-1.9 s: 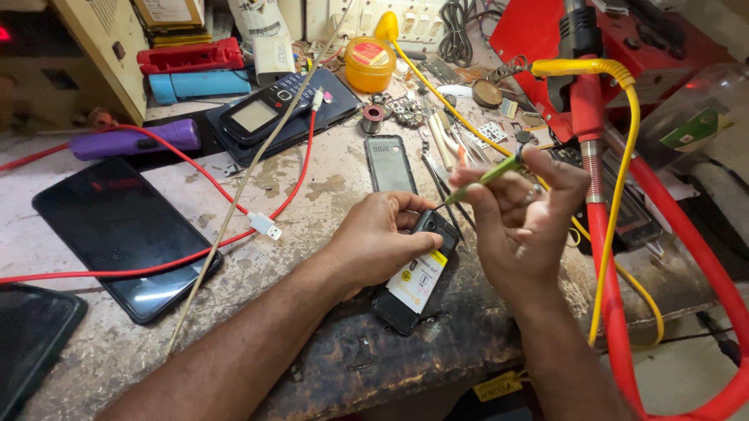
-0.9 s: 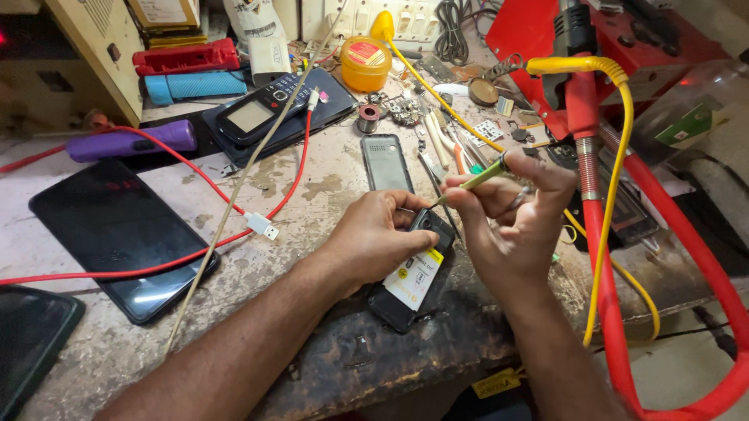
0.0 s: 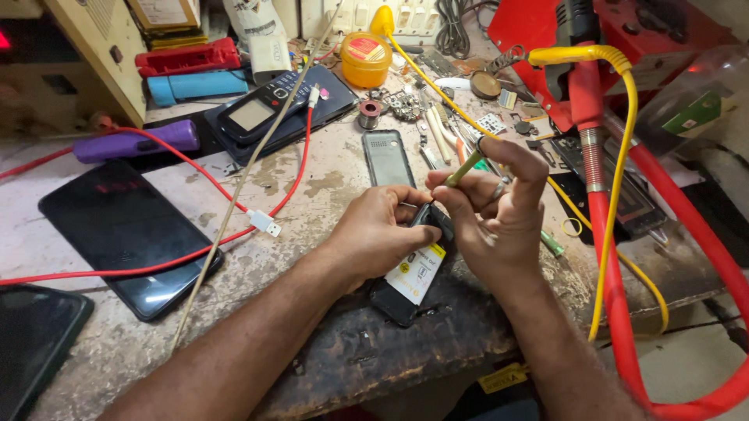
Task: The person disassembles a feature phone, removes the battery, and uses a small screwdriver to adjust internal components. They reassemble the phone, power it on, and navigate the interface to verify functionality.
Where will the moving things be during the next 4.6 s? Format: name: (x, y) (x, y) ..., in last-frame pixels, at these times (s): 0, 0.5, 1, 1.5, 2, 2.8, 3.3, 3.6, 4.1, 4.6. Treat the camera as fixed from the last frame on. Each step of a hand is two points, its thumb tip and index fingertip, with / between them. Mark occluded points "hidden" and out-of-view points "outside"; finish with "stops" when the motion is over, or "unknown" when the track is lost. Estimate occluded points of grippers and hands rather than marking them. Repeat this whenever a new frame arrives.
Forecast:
black Jio feature phone: (413, 267) (415, 266) (409, 239) (389, 254) (438, 219) (418, 256) (411, 259) stops
small light-green screwdriver: (459, 173) (466, 170) (549, 190) (502, 232) (518, 194) (480, 189) (466, 192) (475, 190) (514, 180) (507, 189)
left hand: (438, 235)/(438, 210) (437, 233)/(437, 208) (415, 203)/(403, 171) (390, 232)/(379, 207) (419, 235)/(429, 198) (434, 228)/(429, 209) (431, 226)/(425, 207) (434, 227)/(438, 195) (431, 224)/(444, 201) (430, 225)/(441, 200)
right hand: (439, 192)/(488, 148) (440, 190)/(497, 146) (533, 201)/(528, 180) (490, 239)/(485, 225) (490, 200)/(489, 198) (446, 200)/(444, 193) (441, 206)/(437, 194) (452, 201)/(446, 188) (498, 177)/(598, 164) (487, 186)/(563, 188)

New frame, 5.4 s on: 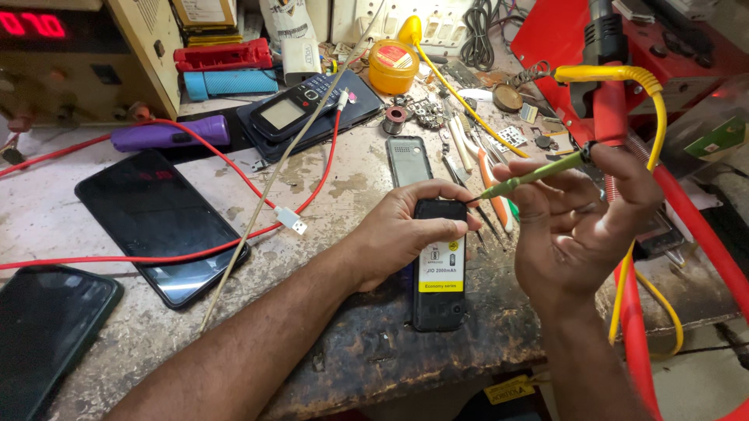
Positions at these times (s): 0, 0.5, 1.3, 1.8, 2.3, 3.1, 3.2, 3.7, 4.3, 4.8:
small light-green screwdriver: (530, 177) (520, 193) (512, 178) (509, 182) (599, 169) (516, 207) (498, 194) (478, 191) (551, 161) (521, 186)
left hand: (463, 229)/(473, 206) (457, 226)/(471, 209) (456, 224)/(468, 210) (457, 223)/(470, 208) (464, 218)/(447, 202) (463, 226)/(470, 218) (465, 226)/(473, 218) (467, 231)/(474, 211) (464, 229)/(472, 223) (462, 229)/(470, 225)
right hand: (516, 183)/(586, 164) (501, 197)/(581, 180) (480, 197)/(556, 159) (476, 194)/(553, 159) (573, 175)/(642, 125) (498, 215)/(491, 216) (483, 207)/(476, 210) (467, 203)/(458, 203) (537, 168)/(547, 140) (503, 193)/(580, 177)

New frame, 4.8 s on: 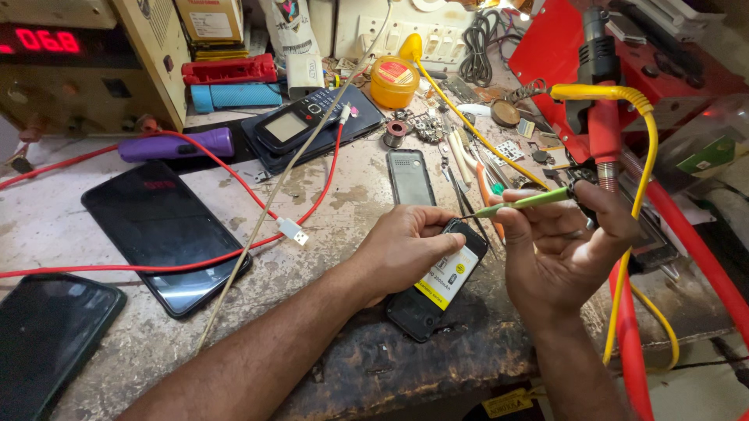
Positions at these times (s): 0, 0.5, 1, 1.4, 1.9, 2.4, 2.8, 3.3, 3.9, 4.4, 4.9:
black Jio feature phone: (440, 280) (438, 280) (440, 281) (435, 283) (436, 284) (436, 284) (435, 284) (434, 285) (437, 284) (446, 252) (485, 216)
small light-green screwdriver: (518, 203) (513, 205) (510, 206) (509, 203) (513, 195) (511, 198) (499, 203) (495, 204) (506, 205) (510, 203) (502, 240)
left hand: (461, 243)/(470, 239) (463, 242)/(471, 236) (462, 243)/(468, 236) (462, 244)/(469, 240) (460, 244)/(465, 242) (460, 246)/(462, 242) (457, 245)/(464, 237) (458, 247)/(462, 232) (462, 245)/(469, 233) (460, 218)/(468, 198) (486, 231)/(513, 216)
right hand: (501, 209)/(575, 196) (488, 216)/(564, 199) (503, 215)/(559, 197) (490, 211)/(555, 190) (486, 209)/(552, 179) (480, 212)/(544, 184) (475, 215)/(532, 179) (467, 217)/(524, 182) (469, 214)/(527, 181) (505, 208)/(506, 191) (501, 215)/(490, 200)

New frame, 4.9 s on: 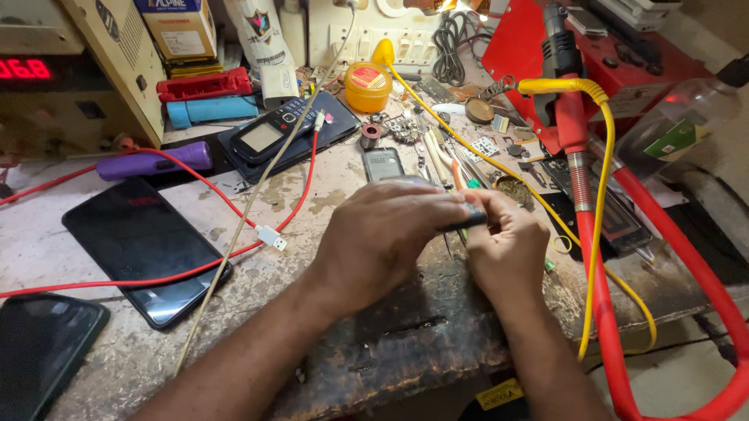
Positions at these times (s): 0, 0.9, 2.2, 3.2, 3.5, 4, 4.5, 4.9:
black Jio feature phone: (451, 210) (436, 197) (433, 206) (409, 210) (365, 186) (355, 190) (375, 185) (379, 186)
grey phone back cover: (383, 166) (383, 166) (383, 166) (383, 166) (383, 166) (396, 184) (413, 214) (413, 214)
left hand: (446, 224)/(468, 208) (426, 211)/(437, 186) (415, 186)/(428, 214) (398, 177)/(411, 180) (350, 156)/(358, 158) (372, 173)/(351, 167) (374, 188)/(365, 154) (380, 187)/(365, 151)
right hand: (471, 209)/(461, 196) (449, 222)/(436, 189) (414, 271)/(437, 180) (401, 277)/(433, 181) (437, 216)/(442, 196) (400, 229)/(409, 211) (471, 192)/(476, 191) (447, 213)/(455, 212)

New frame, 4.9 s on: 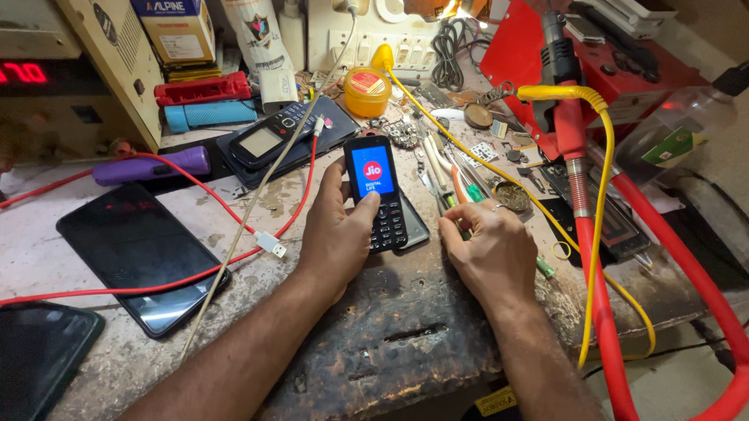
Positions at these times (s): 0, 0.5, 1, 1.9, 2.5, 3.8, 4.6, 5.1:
black Jio feature phone: (376, 193) (373, 187) (400, 182) (435, 198) (433, 201) (429, 211) stops
grey phone back cover: (411, 222) (400, 229) (421, 269) (421, 269) (421, 269) hidden hidden hidden
left hand: (376, 194)/(361, 158) (373, 183)/(355, 150) (396, 192)/(388, 156) (421, 221)/(433, 196) (416, 216)/(432, 199) (416, 220)/(428, 206) stops
right hand: (444, 220)/(452, 219) (403, 243)/(411, 231) (430, 211)/(430, 189) (453, 213)/(431, 193) (458, 209)/(430, 198) (448, 214)/(422, 206) stops

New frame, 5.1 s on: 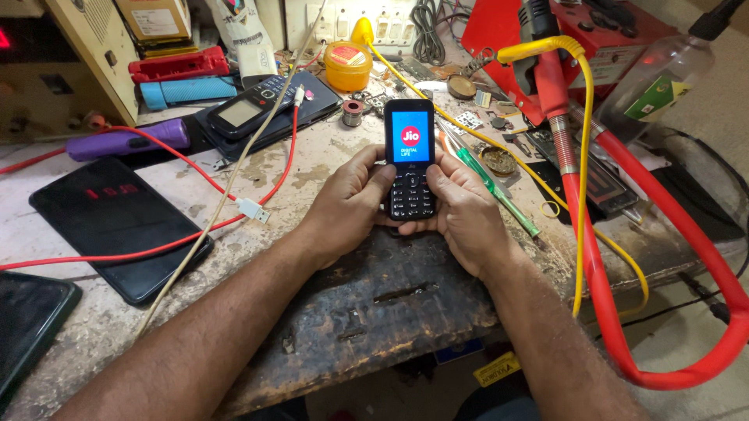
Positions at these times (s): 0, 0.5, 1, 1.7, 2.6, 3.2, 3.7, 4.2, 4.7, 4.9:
left hand: (395, 166)/(410, 160) (395, 166)/(410, 157) (395, 166)/(410, 158) (395, 166)/(412, 159) (395, 167)/(415, 158) (408, 179)/(413, 151) (405, 178)/(413, 152) (401, 171)/(414, 155) stops

